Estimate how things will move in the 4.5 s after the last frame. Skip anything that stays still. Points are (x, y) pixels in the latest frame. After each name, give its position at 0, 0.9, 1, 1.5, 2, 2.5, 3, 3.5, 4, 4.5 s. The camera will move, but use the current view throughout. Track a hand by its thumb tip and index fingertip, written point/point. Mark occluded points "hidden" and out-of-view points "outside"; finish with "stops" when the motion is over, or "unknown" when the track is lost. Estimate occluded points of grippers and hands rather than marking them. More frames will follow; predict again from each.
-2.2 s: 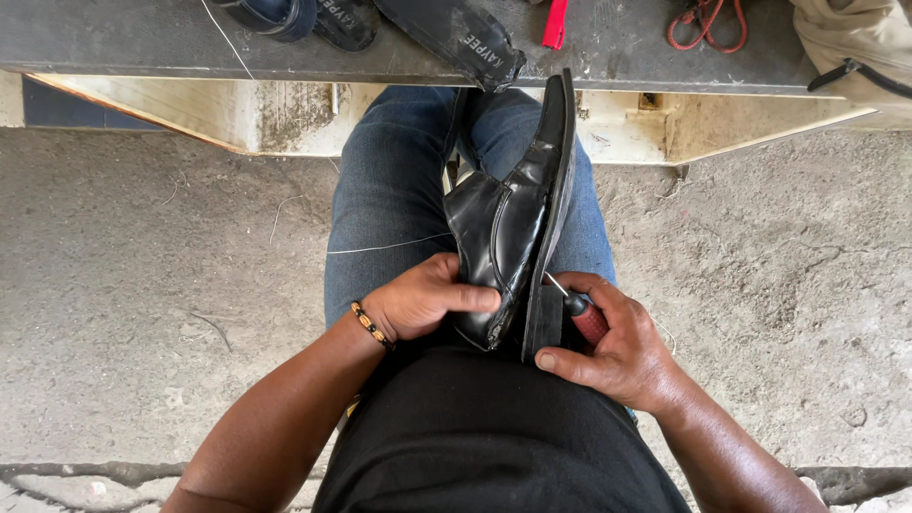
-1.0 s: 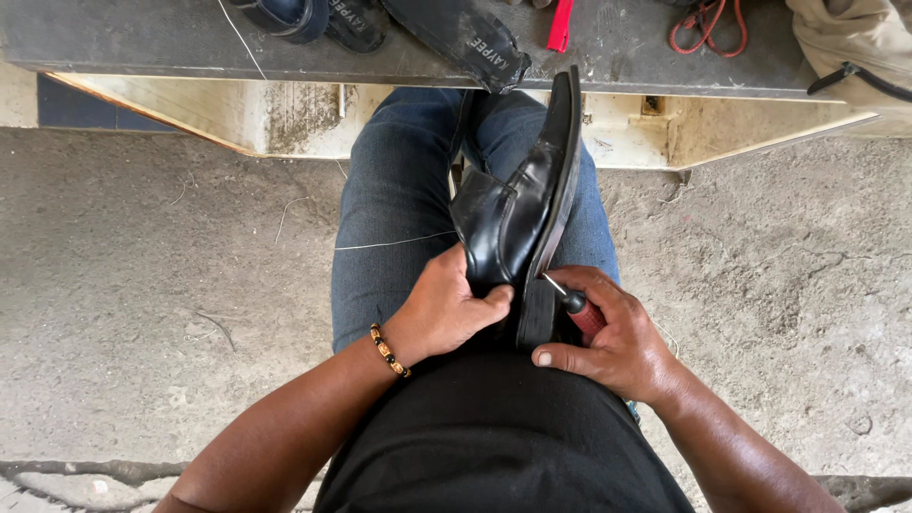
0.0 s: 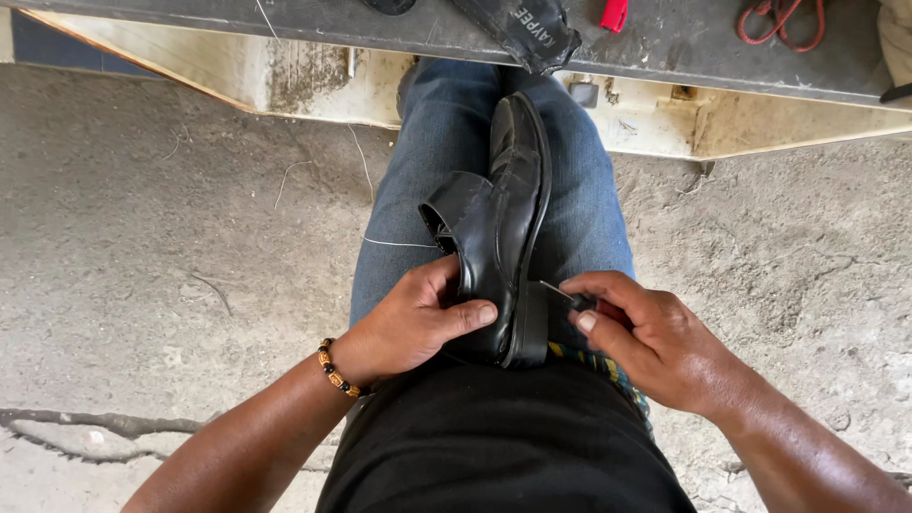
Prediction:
left hand: (494, 308)/(497, 286) (497, 311)/(505, 286) (497, 311)/(506, 286) (497, 314)/(489, 313) (493, 309)/(486, 310) (474, 292)/(486, 298) (494, 302)/(495, 296) (499, 321)/(484, 302) (495, 326)/(475, 313) (495, 321)/(471, 308)
right hand: (590, 319)/(567, 291) (574, 314)/(544, 281) (570, 324)/(542, 285) (573, 314)/(542, 285) (552, 302)/(533, 296) (576, 305)/(548, 287) (578, 300)/(546, 286) (558, 291)/(548, 292) (543, 291)/(548, 295) (539, 297)/(549, 293)

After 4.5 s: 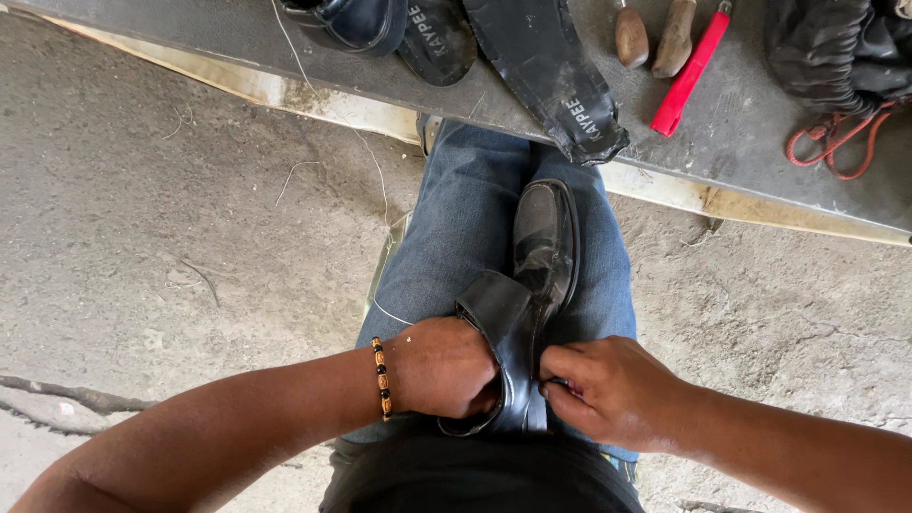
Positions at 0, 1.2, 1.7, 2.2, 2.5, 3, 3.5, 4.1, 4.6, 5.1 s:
black leather shoe with loose sole: (524, 305) (603, 328) (604, 328) (606, 327) (568, 324) (554, 303) (565, 316) (559, 301) (553, 296) (550, 306)
red-handled stitching awl: hidden (606, 409) (615, 420) (624, 427) (598, 403) (586, 405) (585, 416) (580, 406) (579, 404) (588, 400)
left hand: (498, 397)/(475, 375) (568, 436)/(555, 387) (570, 425)/(556, 394) (573, 428)/(563, 391) (546, 414)/(540, 377) (518, 384)/(505, 350) (526, 396)/(522, 372) (505, 367)/(491, 337) (516, 379)/(509, 364) (513, 397)/(509, 387)
right hand: (548, 389)/(558, 387) (584, 415)/(596, 403) (574, 418)/(624, 429) (589, 431)/(612, 419) (578, 403)/(579, 391) (566, 418)/(595, 431) (570, 425)/(586, 438) (559, 412)/(569, 397) (555, 411)/(570, 398) (563, 403)/(573, 384)

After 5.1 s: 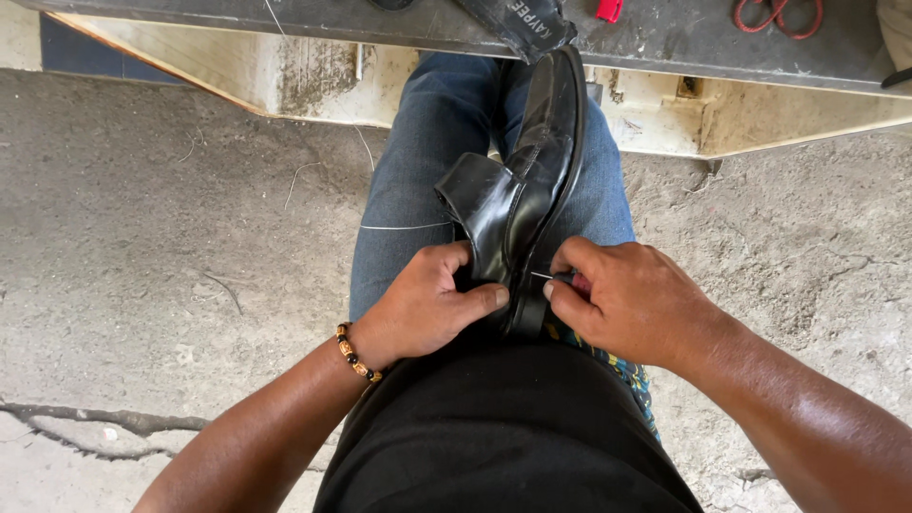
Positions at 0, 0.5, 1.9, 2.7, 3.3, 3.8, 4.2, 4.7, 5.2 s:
black leather shoe with loose sole: (520, 197) (510, 199) (602, 207) (548, 212) (544, 210) (500, 215) stops
red-handled stitching awl: (571, 282) (559, 275) hidden (622, 269) (615, 258) (560, 251) (562, 254) (557, 260) (554, 263)
white stitching thread: (403, 227) (403, 227) (403, 227) (403, 227) (418, 219) (448, 237) (451, 252) (388, 243) (385, 242)
left hand: (498, 290)/(495, 286) (497, 291)/(496, 281) (600, 450)/(639, 427) (451, 277)/(469, 253) (404, 225)/(396, 226) (453, 252)/(462, 250) (434, 262)/(420, 271) (488, 258)/(500, 252) (473, 272)/(485, 272)
right hand: (546, 286)/(557, 274) (539, 286)/(558, 273) (631, 266)/(627, 254) (606, 254)/(602, 259) (605, 254)/(599, 255) (541, 262)/(538, 247) (542, 262)/(545, 252) (541, 274)/(561, 269) (534, 281)/(562, 268)

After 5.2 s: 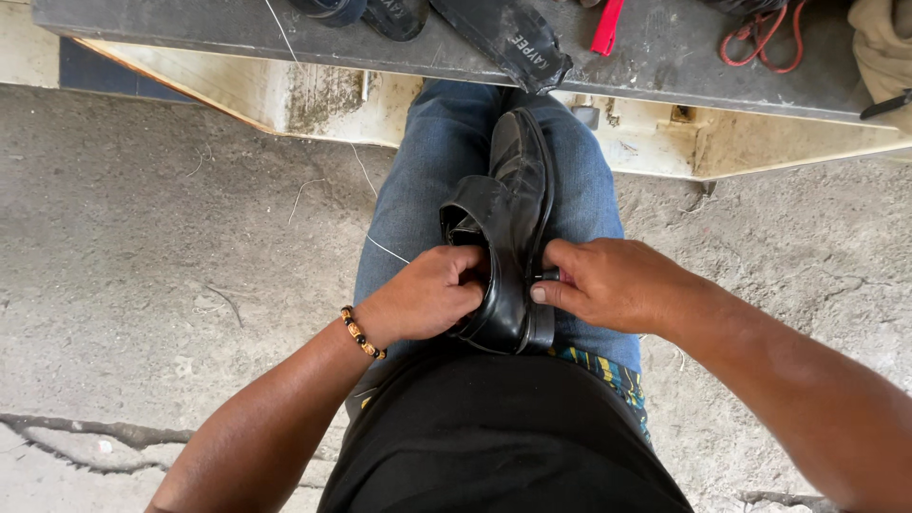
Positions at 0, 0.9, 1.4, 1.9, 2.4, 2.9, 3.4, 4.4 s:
black leather shoe with loose sole: (506, 232) (504, 232) (505, 233) (498, 234) (498, 234) (499, 233) (503, 231) (509, 272)
red-handled stitching awl: (554, 276) (890, 219) (619, 279) (760, 228) (600, 282) (775, 215) (580, 289) (601, 295)
white stitching thread: (392, 254) (570, 259) (560, 273) (425, 257) (448, 264) (400, 259) (551, 281) (554, 290)
left hand: (475, 284)/(487, 285) (482, 283)/(503, 284) (491, 278)/(517, 271) (378, 255)/(382, 263) (428, 260)/(433, 254) (528, 301)/(513, 274) (520, 296)/(511, 277) (481, 267)/(476, 246)
right hand: (535, 293)/(562, 281) (846, 178)/(868, 239) (586, 276)/(614, 303) (748, 222)/(754, 250) (577, 275)/(555, 249) (752, 201)/(774, 197) (559, 297)/(555, 284) (575, 302)/(585, 313)

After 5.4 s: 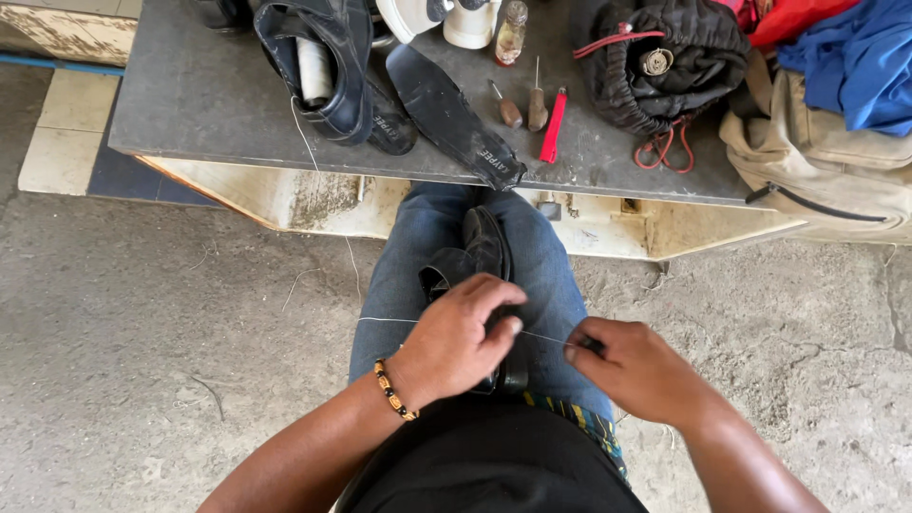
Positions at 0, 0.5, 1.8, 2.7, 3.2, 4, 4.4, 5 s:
red-handled stitching awl: (593, 346) (628, 334) (654, 259) (599, 294) (592, 148) (552, 55) stops
white stitching thread: (542, 336) (536, 294) (481, 223) (545, 307) (437, 203) (434, 225) (429, 208) (428, 208)
left hand: (514, 322)/(522, 303) (491, 274)/(487, 242) (386, 152)/(383, 118) (554, 334)/(577, 275) (440, 154)/(450, 126) (442, 232)/(445, 223) stops
right hand: (568, 352)/(568, 359) (595, 336)/(594, 348) (618, 264)/(611, 268) (562, 299)/(558, 300) (575, 163)/(573, 146) (549, 54)/(558, 34) (537, 124)/(545, 100) (512, 61)/(537, 33)

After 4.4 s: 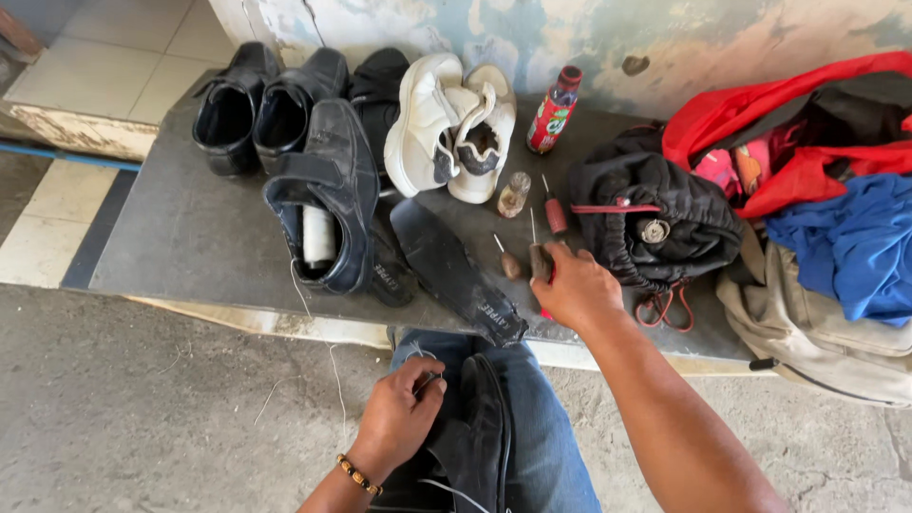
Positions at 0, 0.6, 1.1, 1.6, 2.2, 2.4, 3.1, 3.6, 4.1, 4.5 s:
white stitching thread: (425, 362) (423, 361) (440, 482) (426, 446) (470, 445) (463, 475) (462, 506) outside outside outside
small glass bottle: (514, 195) (512, 196) (542, 263) outside (589, 457) (621, 484) (544, 463) (546, 474) outside outside
left hand: (438, 383)/(443, 371) (440, 382)/(443, 371) (446, 366)/(449, 349) outside (397, 387)/(431, 443) (438, 455)/(449, 425) (494, 453)/(510, 423) (500, 453)/(521, 408) (513, 475)/(535, 425) (518, 482)/(537, 431)
right hand: (537, 278)/(544, 250) (513, 217)/(536, 187) (523, 282)/(546, 252) outside (553, 460)/(580, 410) (586, 472)/(587, 418) (564, 437)/(530, 426) (562, 452)/(538, 437) (596, 487)/(556, 478) outside/(563, 498)

